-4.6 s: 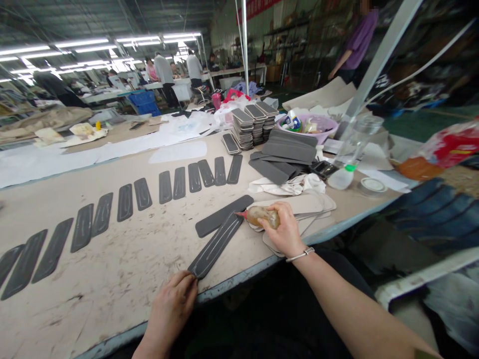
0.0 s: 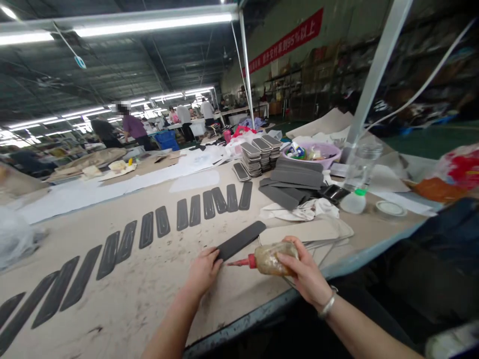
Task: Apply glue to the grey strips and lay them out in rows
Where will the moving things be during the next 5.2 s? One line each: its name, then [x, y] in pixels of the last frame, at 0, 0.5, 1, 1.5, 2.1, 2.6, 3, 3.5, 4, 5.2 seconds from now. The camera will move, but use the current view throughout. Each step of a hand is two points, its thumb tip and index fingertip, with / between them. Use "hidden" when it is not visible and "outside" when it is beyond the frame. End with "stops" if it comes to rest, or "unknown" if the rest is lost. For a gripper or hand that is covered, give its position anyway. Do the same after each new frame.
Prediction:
glue bottle with red nozzle: [272, 258] [284, 252] [286, 251] [250, 279] [226, 297] [254, 268] [273, 253] [230, 293] [242, 296] [273, 256]
grey strip: [239, 240] [241, 240] [236, 243] [227, 271] stops
left hand: [220, 260]/[220, 254] [219, 258]/[220, 264] [211, 264]/[210, 266] [200, 314]/[205, 301] [204, 314]/[210, 309] [205, 312]/[208, 310] [205, 312]/[207, 308] [204, 311]/[208, 312] [205, 312]/[208, 312] [205, 308]/[207, 309]
right hand: [281, 254]/[286, 243] [293, 249]/[297, 239] [293, 248]/[297, 236] [256, 284]/[259, 269] [232, 306]/[229, 292] [260, 274]/[259, 263] [276, 258]/[277, 247] [235, 298]/[236, 283] [247, 300]/[246, 287] [277, 260]/[278, 250]

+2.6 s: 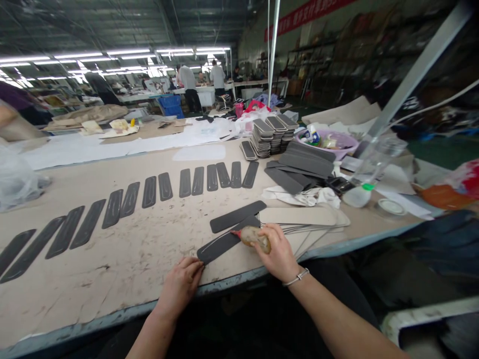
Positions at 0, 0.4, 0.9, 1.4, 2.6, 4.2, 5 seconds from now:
glue bottle with red nozzle: [253, 237] [272, 227] [228, 254] [239, 258] [272, 230] hidden [273, 227]
right hand: [258, 243]/[259, 234] [274, 232]/[278, 223] [233, 259]/[235, 247] [244, 262]/[245, 251] [275, 234]/[278, 225] unknown

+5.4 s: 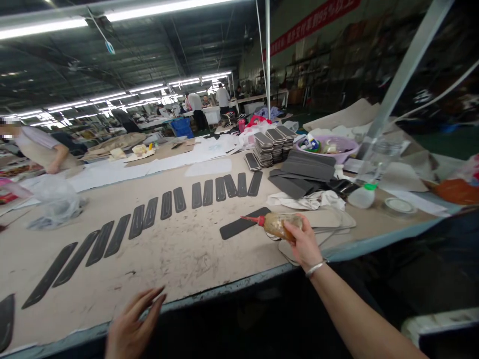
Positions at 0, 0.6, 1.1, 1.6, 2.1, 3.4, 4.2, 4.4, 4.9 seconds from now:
glue bottle with red nozzle: [281, 225] [274, 227] [265, 230] [268, 229] [264, 236] [276, 235] [235, 257] [237, 263] [277, 242]
grey strip: [245, 222] [247, 221] [244, 221] [247, 222] [236, 248] [238, 246] stops
left hand: [178, 286]/[178, 277] [226, 237]/[225, 242] [221, 239]/[222, 237] [223, 233]/[224, 238] [214, 269]/[214, 273] [214, 270]/[216, 268] stops
right hand: [287, 222]/[294, 216] [281, 225]/[287, 219] [271, 229]/[278, 222] [273, 228]/[281, 221] [268, 238]/[276, 227] [278, 239]/[280, 230] [240, 263]/[240, 251] [242, 268]/[241, 256] [279, 245]/[281, 236]

